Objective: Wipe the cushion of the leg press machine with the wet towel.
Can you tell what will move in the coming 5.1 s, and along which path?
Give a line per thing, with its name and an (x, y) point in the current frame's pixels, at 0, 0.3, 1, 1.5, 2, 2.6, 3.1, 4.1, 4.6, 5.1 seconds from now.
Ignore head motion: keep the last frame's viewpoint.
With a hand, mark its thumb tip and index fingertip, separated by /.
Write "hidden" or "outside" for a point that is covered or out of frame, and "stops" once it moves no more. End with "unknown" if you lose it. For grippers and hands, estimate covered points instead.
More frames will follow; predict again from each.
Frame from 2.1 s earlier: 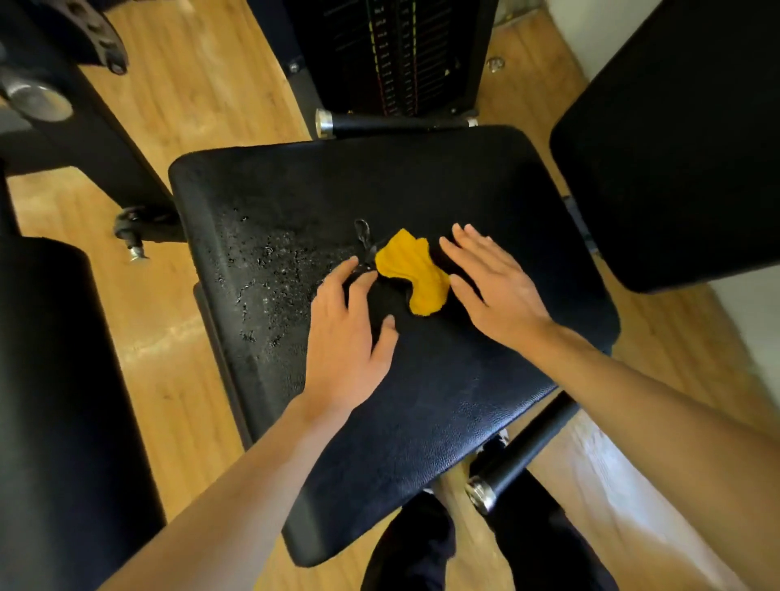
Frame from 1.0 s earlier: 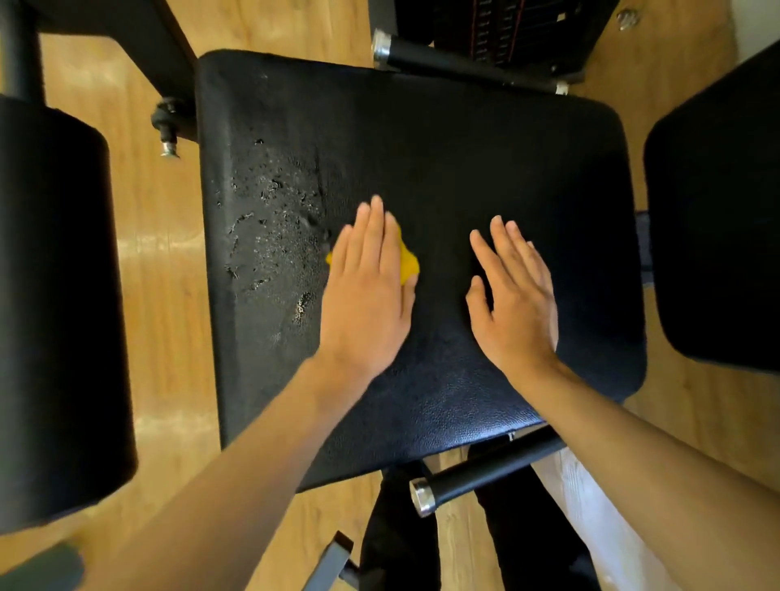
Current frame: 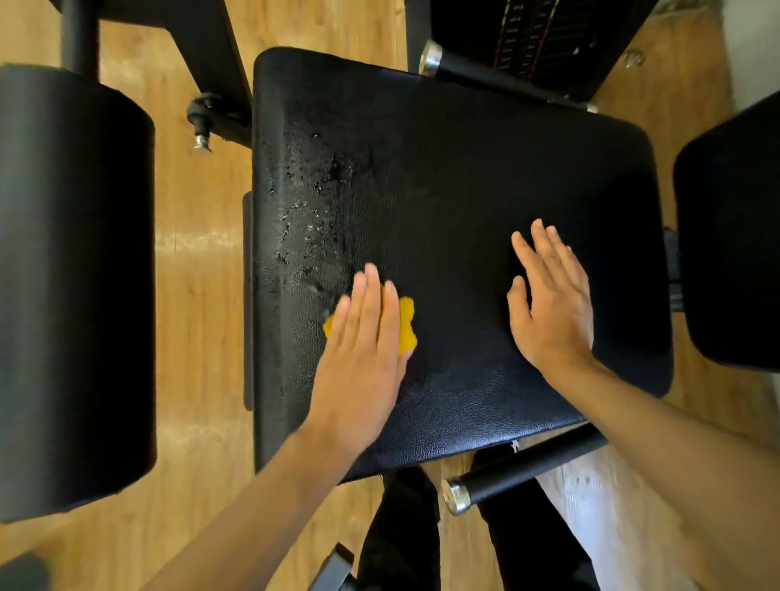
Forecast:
yellow towel: (388, 327) (385, 151) (342, 177) (352, 307) (329, 88) (407, 53) (307, 137) (278, 61) (288, 93) (280, 326)
left hand: (401, 343)/(380, 281) (401, 161)/(371, 108) (352, 184)/(330, 134) (361, 334)/(347, 276) (346, 103)/(327, 65) (419, 60)/(412, 47) (318, 162)/(313, 109) (282, 75)/(268, 46) (293, 107)/(280, 74) (283, 349)/(264, 304)
right hand: (524, 274)/(526, 232) (524, 274)/(525, 232) (441, 234)/(450, 189) (442, 236)/(450, 193) stops

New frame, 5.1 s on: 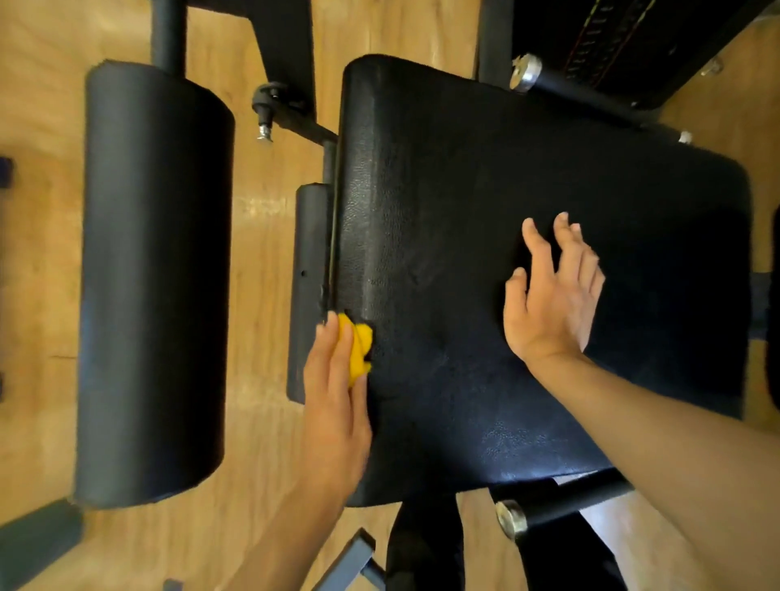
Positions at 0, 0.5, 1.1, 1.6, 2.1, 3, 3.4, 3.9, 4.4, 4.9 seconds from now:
yellow towel: (356, 346) (335, 332) (341, 290) (348, 364) (394, 90) (622, 127) (715, 163) (505, 104) (672, 150) (583, 138)
left hand: (360, 370)/(343, 323) (341, 353)/(329, 312) (347, 317)/(327, 277) (356, 389)/(336, 335) (405, 109)/(410, 61) (642, 151)/(655, 123) (714, 177)/(731, 152) (494, 113)/(509, 87) (675, 160)/(706, 131) (558, 141)/(600, 111)
right hand: (523, 271)/(535, 225) (527, 268)/(536, 221) (527, 268)/(538, 222) (523, 268)/(535, 223) (521, 274)/(533, 229) (510, 277)/(527, 235) (506, 286)/(520, 261) (519, 275)/(527, 233) (508, 276)/(523, 226) (518, 276)/(530, 229)

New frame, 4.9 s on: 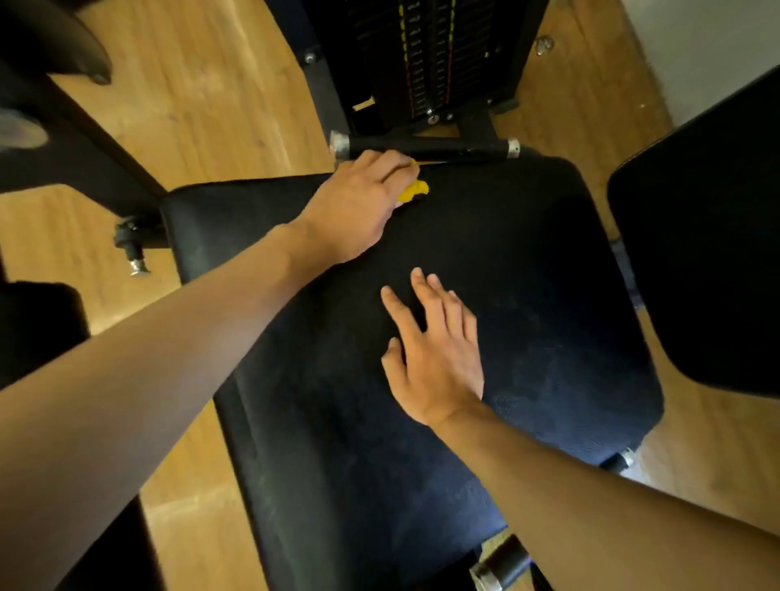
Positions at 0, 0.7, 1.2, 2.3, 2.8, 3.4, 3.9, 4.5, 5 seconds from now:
yellow towel: (408, 190) (284, 324) (391, 219) (530, 281) (530, 388) (525, 455) (513, 516) (495, 525) (398, 576)
left hand: (387, 200)/(412, 162) (257, 367)/(235, 317) (323, 390)/(297, 337) (307, 389)/(296, 338) (305, 392)/(294, 341) stops
right hand: (397, 341)/(394, 290) (292, 324)/(302, 263) (387, 233)/(391, 197) (531, 293)/(541, 259) (541, 401)/(530, 364) (553, 467)/(528, 432) (504, 512)/(554, 503) (494, 531)/(524, 513) (391, 582)/(428, 556)

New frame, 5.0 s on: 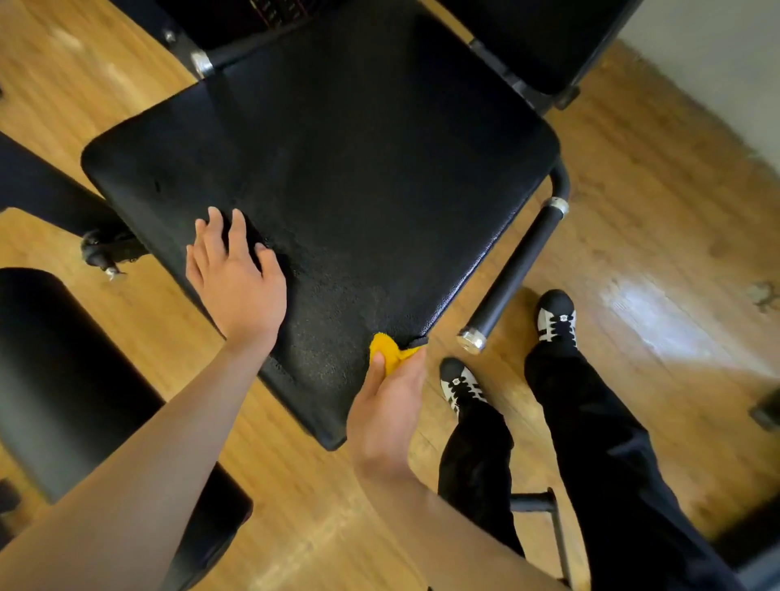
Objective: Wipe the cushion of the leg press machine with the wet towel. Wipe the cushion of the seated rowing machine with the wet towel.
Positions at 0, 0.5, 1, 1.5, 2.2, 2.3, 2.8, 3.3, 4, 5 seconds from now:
yellow towel: (391, 353) (482, 238) (360, 409) (669, 369) outside outside outside outside outside outside
left hand: (251, 244)/(227, 214) (252, 242)/(229, 213) (256, 243)/(231, 215) (530, 337)/(490, 301) outside outside outside outside outside outside
right hand: (382, 351)/(415, 337) (476, 234)/(513, 230) (344, 414)/(370, 382) (632, 359)/(660, 394) outside outside outside outside outside outside

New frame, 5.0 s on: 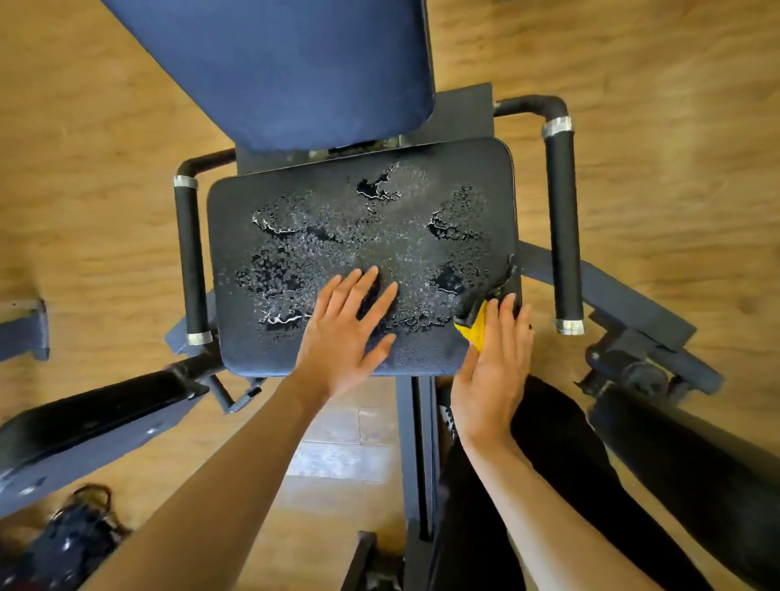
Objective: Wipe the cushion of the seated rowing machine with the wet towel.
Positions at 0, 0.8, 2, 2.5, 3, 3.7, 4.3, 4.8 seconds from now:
yellow towel: (478, 324) (483, 276) (484, 239) (485, 167) (510, 254) (508, 313) (509, 272) (507, 148)
left hand: (391, 328)/(390, 280) (381, 310)/(370, 267) (379, 309)/(368, 267) (376, 310)/(367, 267) (377, 310)/(367, 267) (376, 313)/(366, 268) (374, 312)/(367, 268) (370, 309)/(365, 266)
right hand: (482, 338)/(498, 300) (492, 292)/(506, 243) (490, 258)/(509, 215) (496, 185)/(507, 146) (508, 266)/(519, 252) (505, 323)/(530, 300) (501, 282)/(527, 262) (500, 159)/(524, 146)

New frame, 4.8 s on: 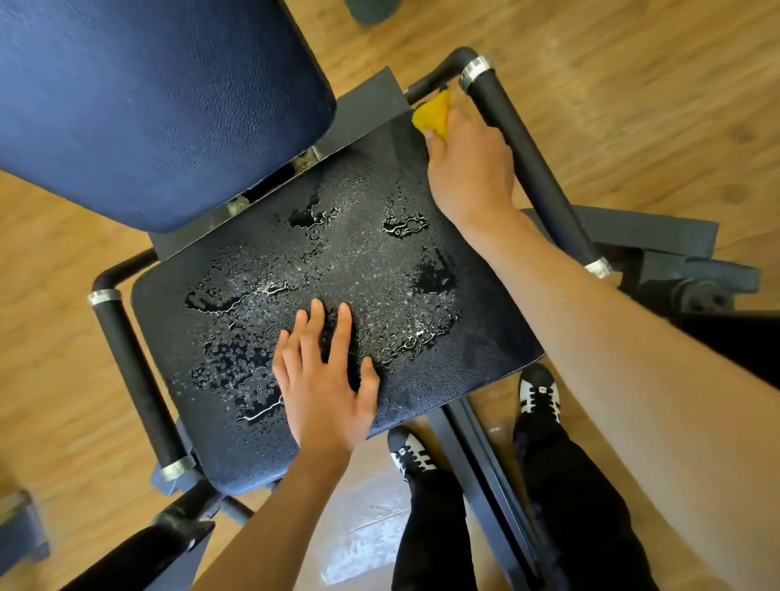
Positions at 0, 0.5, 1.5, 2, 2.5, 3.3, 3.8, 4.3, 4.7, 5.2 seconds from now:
yellow towel: (433, 115) (482, 254) (396, 141) (465, 356) (383, 185) (235, 252) (279, 215) (156, 276) (294, 201) (246, 239)
right hand: (431, 127)/(449, 107) (493, 279)/(494, 221) (391, 157)/(385, 104) (467, 374)/(446, 323) (383, 200)/(379, 150) (252, 260)/(206, 235) (299, 229)/(264, 204) (175, 279)/(165, 262) (307, 212)/(291, 178) (258, 263)/(229, 225)

